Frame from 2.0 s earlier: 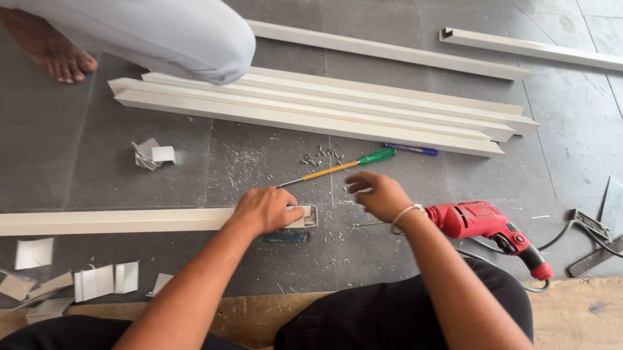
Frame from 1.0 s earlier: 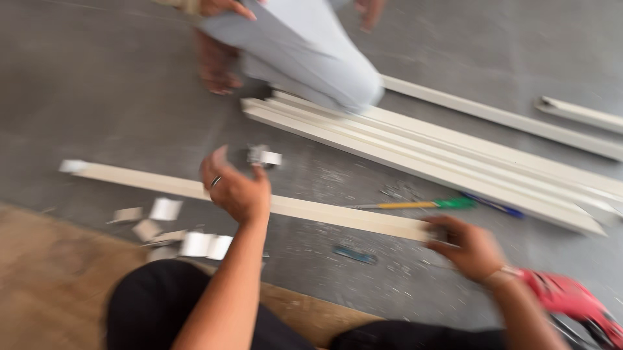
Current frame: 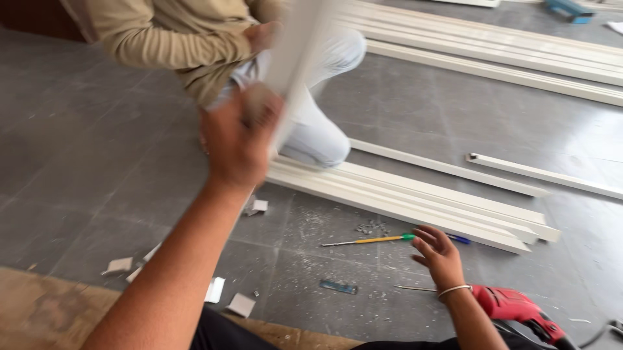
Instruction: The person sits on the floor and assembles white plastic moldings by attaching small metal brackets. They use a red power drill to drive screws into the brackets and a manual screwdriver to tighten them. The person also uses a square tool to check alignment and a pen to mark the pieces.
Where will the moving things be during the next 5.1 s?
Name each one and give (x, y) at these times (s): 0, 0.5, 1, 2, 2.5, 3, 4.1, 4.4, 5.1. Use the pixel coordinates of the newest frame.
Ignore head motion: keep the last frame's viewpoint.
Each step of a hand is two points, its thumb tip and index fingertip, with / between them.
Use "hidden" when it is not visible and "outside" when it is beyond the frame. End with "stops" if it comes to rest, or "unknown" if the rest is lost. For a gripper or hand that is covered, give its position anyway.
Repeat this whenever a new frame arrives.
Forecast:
white molding with metal end brackets: (292, 68) (284, 245) (272, 239) (228, 230) (218, 240) (256, 247) (210, 237) (237, 241) (216, 237)
metal try square: outside outside outside outside outside outside (565, 259) (440, 251) (383, 293)
left hand: (278, 104)/(279, 107) (290, 252)/(267, 253) (266, 244)/(252, 234) (251, 240)/(258, 229) (244, 249)/(255, 232) (251, 249)/(253, 229) (288, 262)/(295, 247) (305, 259)/(312, 240) (283, 250)/(284, 236)
right hand: (415, 237)/(418, 224) (442, 259)/(445, 224) (402, 263)/(401, 239) (373, 272)/(377, 260) (395, 269)/(398, 260) (467, 259)/(475, 254) (580, 240)/(572, 240) (461, 238)/(445, 243) (394, 282)/(389, 278)

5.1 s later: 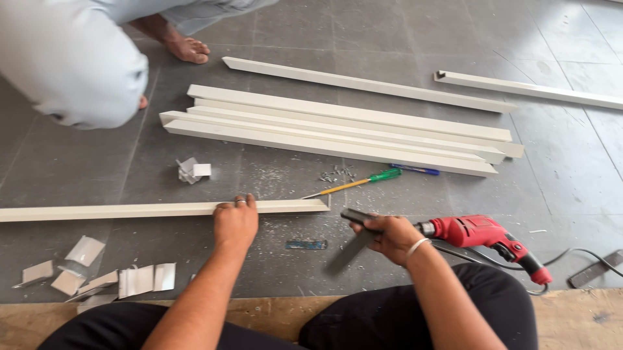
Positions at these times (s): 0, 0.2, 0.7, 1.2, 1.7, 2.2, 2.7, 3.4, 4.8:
metal try square: (355, 238) (348, 258) (365, 230) (369, 214) (364, 210) (364, 208) (370, 205) (364, 208) (373, 205)
left hand: (246, 208)/(246, 193) (241, 212)/(242, 194) (243, 214)/(240, 194) (239, 221)/(239, 196) (237, 221)/(237, 197) (240, 222)/(241, 196) (243, 217)/(242, 195) (241, 216)/(238, 196) (239, 221)/(239, 196)
right hand: (366, 222)/(361, 217) (349, 227)/(344, 228) (363, 218)/(357, 222) (373, 205)/(367, 211) (367, 202)/(362, 209) (368, 199)/(363, 207) (372, 197)/(367, 207) (367, 199)/(362, 207) (377, 199)/(372, 207)

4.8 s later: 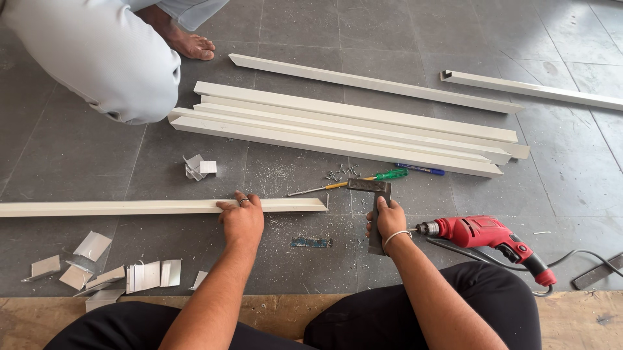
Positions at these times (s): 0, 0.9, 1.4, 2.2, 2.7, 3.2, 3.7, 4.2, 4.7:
white molding with metal end brackets: (164, 206) (170, 216) (178, 168) (300, 140) (213, 211) (215, 209) (173, 205) (154, 216) (162, 215)
metal try square: (378, 204) (382, 206) (396, 200) (401, 197) (407, 188) (384, 183) (382, 191) (376, 207) (374, 205)
left hand: (243, 218)/(243, 194) (170, 200)/(162, 214) (161, 161)/(149, 161) (247, 154)/(263, 139) (178, 211)/(198, 204) (172, 210)/(188, 199) (263, 217)/(260, 204) (245, 205)/(241, 197) (247, 207)/(242, 197)
right hand: (381, 198)/(375, 205) (386, 200)/(380, 208) (400, 192)/(394, 199) (409, 189)/(403, 194) (431, 192)/(406, 188) (397, 178)/(381, 185) (385, 188)/(381, 197) (373, 204)/(372, 213) (373, 200)/(371, 212)

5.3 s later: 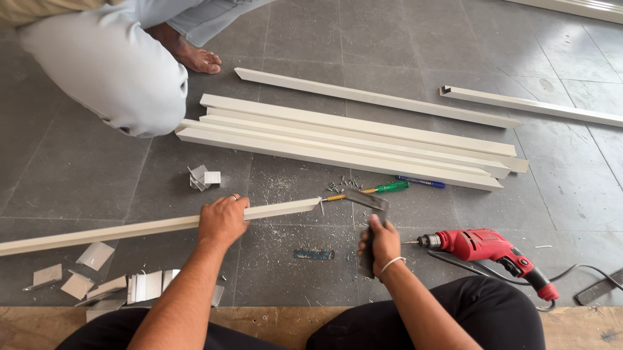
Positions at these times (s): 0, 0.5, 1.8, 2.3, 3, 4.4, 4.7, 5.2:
white molding with metal end brackets: (163, 226) (162, 225) (158, 223) (69, 218) (10, 222) outside stops
white mitred molding: (338, 158) (338, 158) (338, 158) (338, 158) (338, 158) (356, 154) (343, 173) (145, 226)
metal try square: (372, 218) (363, 225) (360, 233) (359, 228) (363, 229) (481, 206) stops
left hand: (249, 219)/(244, 209) (251, 221)/(247, 210) (243, 213)/(251, 197) (176, 214)/(187, 200) (169, 231)/(152, 218) (270, 221)/(262, 203) (277, 211)/(269, 177) (216, 219)/(216, 213)
right hand: (370, 216)/(369, 227) (364, 220)/(364, 230) (355, 233)/(358, 236) (367, 237)/(375, 228) (367, 248)/(385, 237) (425, 173)/(433, 158) (400, 181)/(396, 168) (324, 241)/(317, 212)

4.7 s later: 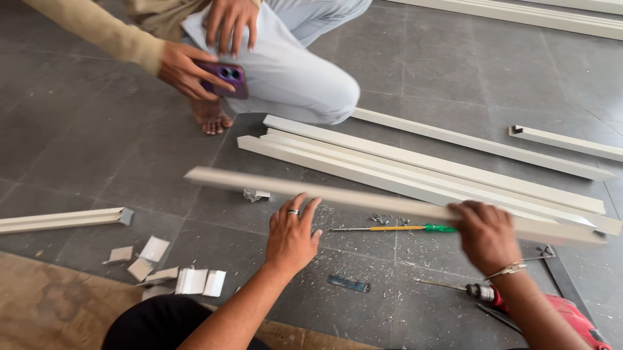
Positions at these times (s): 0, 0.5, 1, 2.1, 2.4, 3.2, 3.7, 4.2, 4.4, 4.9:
white mitred molding: (389, 205) (200, 227) (217, 239) (229, 240) (230, 239) (234, 240) (237, 241) (242, 242) (245, 241) (237, 241)
red power drill: (555, 314) (555, 314) (555, 314) (555, 314) (555, 314) (555, 314) (555, 314) (555, 314) (548, 321) (591, 278)
left hand: (318, 232)/(315, 198) (260, 231)/(261, 225) (287, 258)/(286, 233) (310, 274)/(311, 242) (313, 274)/(315, 245) (315, 268)/(317, 241) (310, 266)/(312, 239) (307, 266)/(310, 239) (310, 266)/(310, 236) (330, 273)/(323, 245)
right hand: (453, 222)/(449, 207) (361, 272)/(358, 240) (391, 256)/(391, 241) (378, 224)/(378, 220) (374, 216)/(376, 216) (401, 258)/(401, 256) (405, 281)/(402, 278) (527, 276)/(542, 273) (586, 313)/outside outside/(586, 294)

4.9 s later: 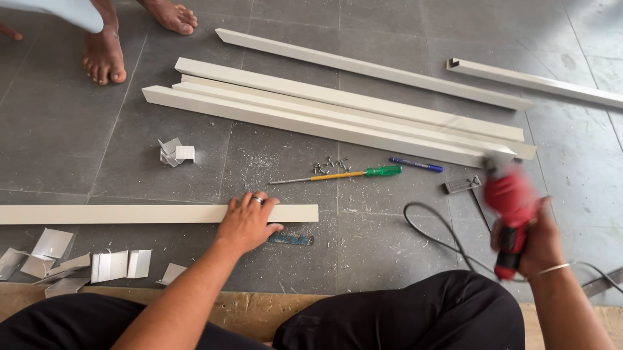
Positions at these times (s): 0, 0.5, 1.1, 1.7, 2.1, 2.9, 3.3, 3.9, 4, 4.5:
white mitred molding: (160, 213) (161, 212) (172, 213) stops
red power drill: (510, 202) (500, 162) (287, 160) (300, 163) (241, 143) (193, 121) (185, 123) (186, 114) (192, 115) (216, 121)
left hand: (279, 228)/(271, 201) (296, 222)/(280, 198) (302, 231)/(287, 200) stops
right hand: (550, 199)/(504, 214) (558, 204)/(535, 159) (429, 205)/(419, 166) (435, 203)/(428, 166) (398, 188)/(414, 169) (389, 203)/(380, 158) (386, 208)/(374, 155) (380, 202)/(369, 161) (377, 203)/(366, 159) (371, 201)/(358, 156)

